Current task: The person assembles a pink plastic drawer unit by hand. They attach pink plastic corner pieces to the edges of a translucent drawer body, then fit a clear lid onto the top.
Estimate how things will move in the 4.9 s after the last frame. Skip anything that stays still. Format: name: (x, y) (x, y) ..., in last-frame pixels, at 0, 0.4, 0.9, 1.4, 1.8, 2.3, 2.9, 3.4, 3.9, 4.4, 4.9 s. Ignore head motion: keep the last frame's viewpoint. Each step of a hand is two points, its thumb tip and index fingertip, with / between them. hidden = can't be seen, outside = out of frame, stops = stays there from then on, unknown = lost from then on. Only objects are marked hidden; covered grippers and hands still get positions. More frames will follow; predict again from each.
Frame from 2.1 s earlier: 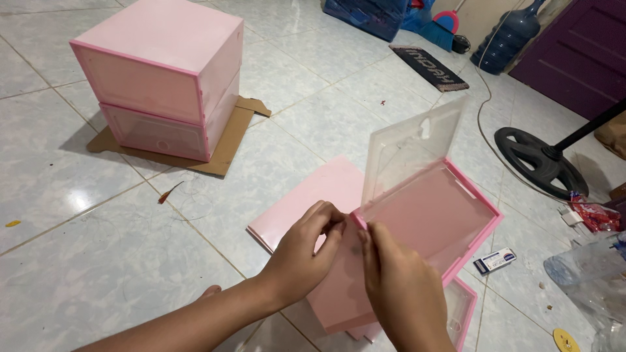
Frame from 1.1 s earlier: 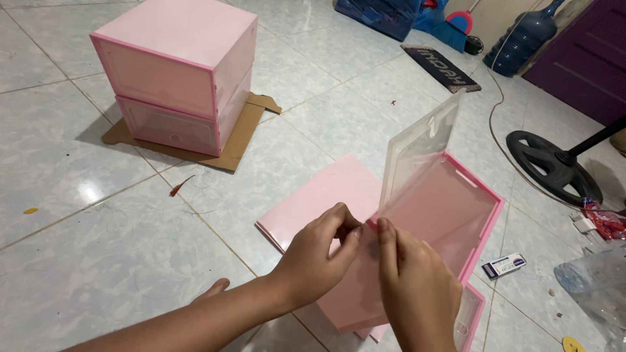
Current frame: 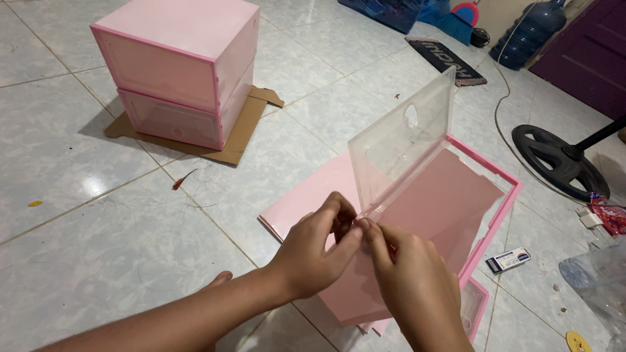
pink frame with clear hinged lid: (416, 176) (421, 182) (414, 180) (401, 169) (408, 174) (407, 176) (414, 179) (410, 178) (418, 179) (416, 184) (442, 193)
translucent pink drawer body: (406, 235) (403, 241) (398, 244) (391, 232) (395, 234) (397, 233) (397, 237) (396, 232) (403, 233) (407, 241) (401, 249)
left hand: (359, 231)/(351, 224) (369, 222)/(359, 215) (378, 220)/(368, 214) (375, 212)/(359, 211) (379, 216)/(373, 207) (379, 222)/(371, 211) (389, 228)/(368, 216) (386, 218)/(368, 203) (397, 216)/(360, 182) (407, 237)/(381, 186) (421, 229)/(409, 175)
right hand: (366, 223)/(365, 232) (386, 266)/(385, 244) (406, 285)/(406, 255) (382, 242)/(395, 242) (386, 248)/(397, 244) (389, 255)/(396, 249) (383, 268)/(387, 246) (378, 250)/(387, 247) (386, 249)/(394, 242) (420, 281)/(434, 267) (420, 278)/(434, 266)

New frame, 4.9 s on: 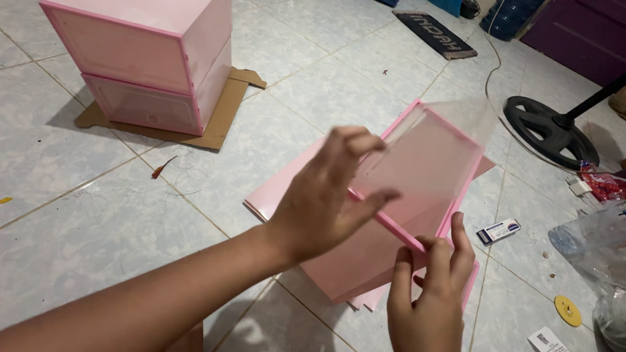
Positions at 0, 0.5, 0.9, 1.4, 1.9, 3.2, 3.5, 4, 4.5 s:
pink frame with clear hinged lid: (421, 161) (398, 146) (398, 144) (394, 145) (394, 151) (389, 152) (391, 152) (397, 154) (389, 149)
translucent pink drawer body: (383, 223) (384, 216) (382, 213) (380, 212) (379, 215) (390, 203) (391, 203) (393, 204) (390, 196)
left hand: (398, 199)/(382, 141) (353, 153)/(336, 123) (364, 168)/(358, 177) (366, 180)/(355, 151) (363, 184)/(369, 147) (415, 264)/(413, 243) (414, 269)/(412, 251) (404, 266)/(412, 256) (408, 258)/(407, 238)
right hand: (403, 251)/(417, 238) (406, 251)/(414, 239) (417, 242)/(411, 233) (413, 245)/(415, 239) (407, 259)/(412, 239) (420, 266)/(463, 244) (413, 274)/(409, 268) (414, 270)/(414, 253) (405, 273)/(445, 257)

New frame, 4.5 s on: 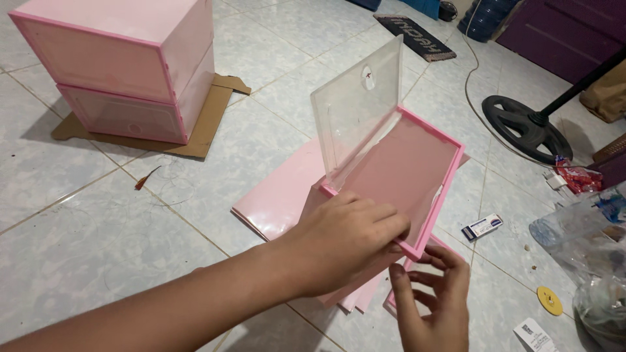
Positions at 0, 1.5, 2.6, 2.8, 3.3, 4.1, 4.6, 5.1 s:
pink frame with clear hinged lid: (374, 149) (381, 161) (397, 161) (403, 162) (387, 159) (383, 159) (381, 159) (388, 164)
translucent pink drawer body: (377, 196) (386, 207) (372, 224) (372, 226) (368, 218) (368, 217) (369, 214) (379, 213)
left hand: (397, 257)/(394, 237) (400, 281)/(380, 264) (328, 195)/(328, 189) (329, 202)/(329, 188) (314, 215)/(326, 205) (312, 206)/(315, 201) (329, 198)/(324, 200) (347, 196)/(328, 205)
right hand: (394, 271)/(433, 253) (408, 298)/(402, 279) (396, 266)/(399, 239) (386, 251)/(383, 223) (349, 226)/(354, 209) (334, 215)/(348, 228) (334, 224)/(343, 219) (334, 230)/(340, 205)

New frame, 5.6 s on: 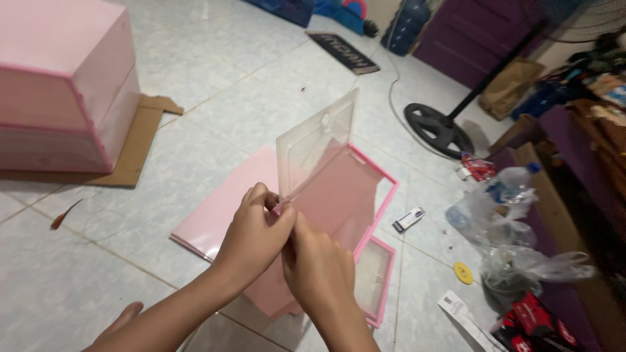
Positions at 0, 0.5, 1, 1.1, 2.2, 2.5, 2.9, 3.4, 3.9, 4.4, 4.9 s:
pink frame with clear hinged lid: (323, 176) (393, 53) (451, 23) (462, 16) outside outside outside outside (470, 47) (431, 114) (436, 104)
translucent pink drawer body: (318, 225) (314, 147) (335, 90) (344, 83) (364, 65) (358, 80) (368, 28) (417, 43) (457, 97) (384, 128) (394, 127)
left hand: (291, 205)/(275, 212) (334, 102)/(339, 70) (369, 143)/(417, 14) (354, 131)/(398, 18) (391, 88)/outside (399, 99)/(372, 6) (390, 54)/outside (392, 62)/outside (431, 79)/(426, 29) (375, 117)/(364, 103) (392, 78)/(398, 84)
right hand: (287, 240)/(288, 216) (338, 121)/(349, 101) (415, 33)/(413, 30) (419, 20)/(417, 19) outside/(393, 10) outside/(410, 6) outside outside (421, 56)/(430, 39) (382, 124)/(382, 102) (378, 120)/(382, 92)

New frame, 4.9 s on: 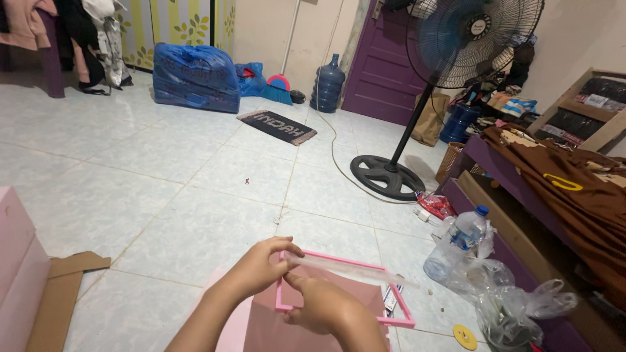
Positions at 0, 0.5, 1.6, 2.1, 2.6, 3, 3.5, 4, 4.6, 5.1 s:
pink frame with clear hinged lid: (344, 274) (329, 259) (330, 261) (330, 280) (329, 270) (331, 266) (328, 253) (307, 234) (315, 228) (318, 225)
translucent pink drawer body: (308, 318) (320, 318) (313, 329) (313, 333) (309, 332) (307, 335) (310, 329) (293, 321) (295, 320) (284, 323)
left hand: (291, 259)/(301, 257) (289, 244)/(290, 251) (282, 248)/(283, 246) (286, 266)/(280, 254) (274, 242)/(275, 244) (307, 256)/(295, 240) (342, 327)/(347, 315) (317, 285)/(326, 278) (322, 276)/(323, 263) (321, 256)/(322, 238)
right hand: (287, 322)/(288, 271) (400, 265)/(412, 258) (373, 283)/(387, 268) (376, 277)/(374, 267) (369, 268)/(366, 274) (375, 261)/(369, 269) (385, 259)/(387, 256) (344, 303)/(343, 277) (337, 292)/(337, 271) (349, 274)/(339, 255)

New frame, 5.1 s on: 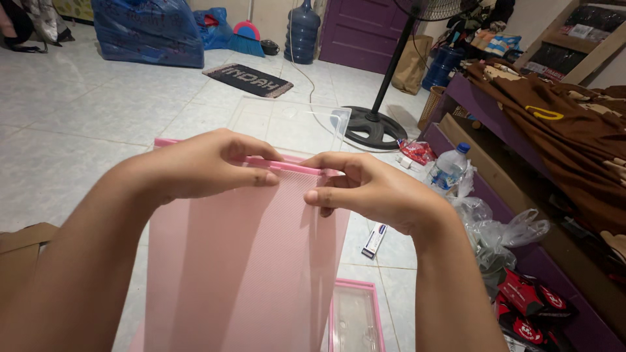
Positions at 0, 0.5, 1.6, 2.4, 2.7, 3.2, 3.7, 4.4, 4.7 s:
pink frame with clear hinged lid: (274, 152) (275, 139) (248, 194) (246, 255) (263, 250) (264, 249) (270, 241) (259, 249) (265, 248)
translucent pink drawer body: (245, 254) (250, 242) (239, 247) (232, 315) (238, 309) (237, 307) (246, 301) (235, 306) (241, 302)
left hand: (279, 183)/(283, 169) (278, 199)/(275, 181) (276, 267)/(288, 262) outside outside outside/(287, 349) outside/(293, 351) outside outside
right hand: (310, 198)/(301, 183) (308, 215)/(301, 200) (301, 276)/(292, 261) outside/(331, 327) outside outside/(353, 317) outside/(341, 341) outside outside

